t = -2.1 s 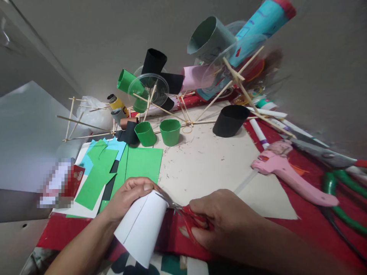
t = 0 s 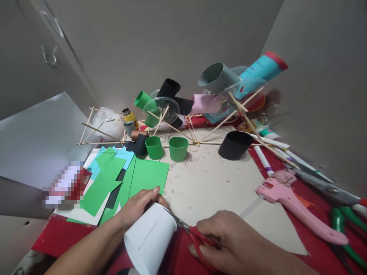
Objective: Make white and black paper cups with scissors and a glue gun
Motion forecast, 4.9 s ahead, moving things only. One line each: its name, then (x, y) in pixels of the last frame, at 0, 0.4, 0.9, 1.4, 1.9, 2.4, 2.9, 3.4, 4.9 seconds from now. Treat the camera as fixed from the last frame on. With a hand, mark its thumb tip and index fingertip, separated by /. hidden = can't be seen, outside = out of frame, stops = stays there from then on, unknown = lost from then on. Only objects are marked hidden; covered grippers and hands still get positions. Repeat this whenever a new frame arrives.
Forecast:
white paper cup: (150, 238) (154, 211) (149, 218) (150, 222) (149, 221) (149, 222) (150, 226) (154, 231) (155, 238)
small red-handled scissors: (190, 231) (192, 215) (190, 219) (191, 222) (191, 222) (192, 222) (192, 223) (193, 226) (191, 229)
left hand: (160, 187)/(168, 212) (151, 179)/(163, 189) (154, 185)/(162, 196) (155, 189)/(165, 202) (154, 188)/(165, 203) (154, 190)/(166, 201) (155, 193)/(164, 202) (159, 198)/(167, 204) (160, 202)/(170, 206)
right hand: (202, 248)/(221, 257) (196, 228)/(216, 240) (201, 236)/(215, 245) (200, 240)/(218, 246) (205, 237)/(223, 245) (202, 238)/(221, 247) (200, 240)/(221, 247) (204, 244)/(220, 252) (207, 253)/(224, 256)

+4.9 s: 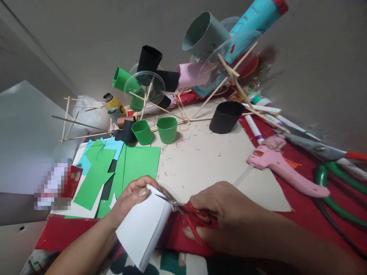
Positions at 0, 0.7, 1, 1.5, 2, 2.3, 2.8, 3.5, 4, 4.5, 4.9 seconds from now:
white paper cup: (144, 226) (145, 227) (144, 227) (145, 229) (140, 219) (138, 214) (142, 210) (146, 216) (145, 215) (145, 216) (147, 218)
small red-handled scissors: (183, 209) (184, 210) (184, 211) (184, 210) (186, 199) (184, 203) stops
right hand: (199, 227)/(214, 228) (195, 227)/(217, 234) (199, 226)/(217, 231) (195, 222)/(214, 228) (191, 214)/(216, 217) (184, 219)/(211, 220) (189, 218)/(208, 219) (191, 220)/(207, 221) (188, 217)/(208, 223) (194, 217)/(211, 221) (194, 214)/(211, 220)

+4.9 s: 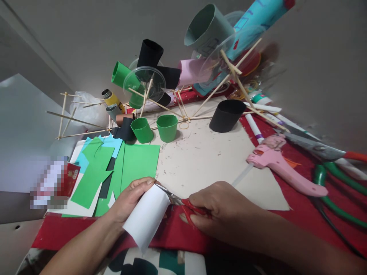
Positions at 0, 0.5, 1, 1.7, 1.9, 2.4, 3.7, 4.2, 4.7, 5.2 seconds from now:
white paper cup: (146, 217) (148, 219) (147, 222) (147, 222) (147, 222) (144, 203) (167, 189) (167, 189) (167, 189) (172, 176)
small red-handled scissors: (183, 204) (184, 205) (184, 206) (184, 206) (184, 206) (191, 186) (222, 193) (240, 191) (263, 191) (260, 185)
left hand: (156, 181)/(153, 195) (160, 182)/(161, 198) (159, 184)/(161, 199) (160, 185)/(162, 199) (160, 185)/(161, 200) (151, 168)/(161, 181) (200, 167)/(192, 176) (44, 133)/(71, 165) (145, 262)/(155, 229) (163, 186)/(165, 188)
right hand: (194, 213)/(211, 219) (198, 215)/(212, 220) (197, 217)/(211, 221) (196, 221)/(215, 227) (197, 218)/(214, 226) (185, 200)/(208, 209) (232, 185)/(239, 235) (274, 191)/(271, 254) (292, 202)/(273, 256) (291, 197)/(255, 238)

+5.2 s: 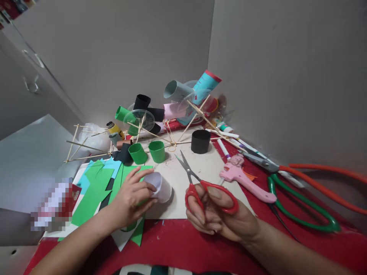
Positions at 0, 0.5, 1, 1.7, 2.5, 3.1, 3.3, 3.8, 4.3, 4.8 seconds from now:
white paper cup: (159, 188) (146, 173) (197, 175) (203, 174) (193, 167) (169, 164) (156, 164) (154, 162) (152, 165) (157, 168)
small red-handled scissors: (198, 183) (200, 164) (209, 159) (215, 155) (220, 157) (214, 161) (209, 164) (186, 185) (181, 183) (181, 182)
left hand: (153, 198)/(155, 199) (140, 176)/(143, 178) (200, 183)/(197, 190) (206, 189)/(173, 137) (216, 187)/(181, 142) (172, 162)/(173, 156) (156, 157)/(162, 157) (152, 160)/(163, 157) (150, 160)/(157, 161) (156, 162)/(164, 164)
right hand: (206, 186)/(202, 219) (202, 163)/(182, 176) (204, 151)/(190, 164) (208, 145)/(194, 160) (214, 147)/(193, 160) (219, 153)/(192, 163) (211, 160)/(187, 168) (174, 196)/(184, 197) (178, 196)/(190, 195) (179, 189)/(186, 184)

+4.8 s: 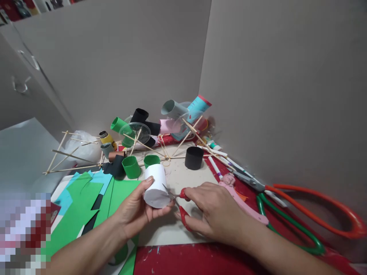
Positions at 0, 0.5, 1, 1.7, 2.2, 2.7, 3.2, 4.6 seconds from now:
white paper cup: (156, 186) (162, 189) (163, 190) (164, 191) (162, 187) (157, 180) (154, 180) (163, 187)
small red-handled scissors: (180, 202) (183, 205) (184, 207) (184, 208) (187, 203) (187, 205) (189, 197) (188, 200)
left hand: (155, 179)/(161, 181) (160, 181)/(166, 185) (162, 182)/(166, 185) (162, 182)/(169, 187) (163, 182)/(165, 185) (164, 185)/(162, 182) (169, 191)/(152, 168) (167, 190)/(150, 162)
right hand: (179, 210)/(186, 204) (183, 212)/(188, 206) (184, 211)/(194, 213) (187, 209)/(197, 218) (191, 203)/(198, 211) (191, 208)/(198, 213) (189, 202)/(198, 206) (190, 205)/(199, 211)

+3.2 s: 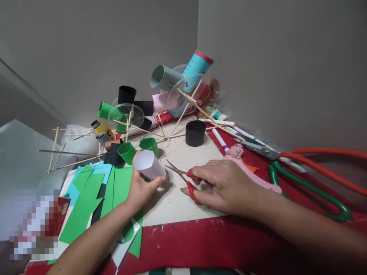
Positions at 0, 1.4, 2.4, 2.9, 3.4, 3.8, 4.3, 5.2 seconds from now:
white paper cup: (149, 166) (159, 172) (152, 171) (158, 174) (158, 174) stops
small red-handled scissors: (186, 179) (186, 182) (183, 173) (189, 177) (192, 179) (188, 182) (194, 228) (210, 203)
left hand: (166, 175)/(147, 153) (164, 174)/(142, 148) (162, 173)/(144, 153) (168, 181)/(149, 155) (168, 183)/(151, 155) (166, 189)/(143, 156) (178, 233)/(182, 231) (145, 171)/(150, 160)
right hand: (187, 184)/(197, 186) (187, 187)/(198, 191) (187, 186)/(194, 185) (188, 188)/(201, 189) (189, 188)/(206, 193) (190, 189)/(199, 190) (207, 239)/(212, 232) (208, 229)/(233, 211)

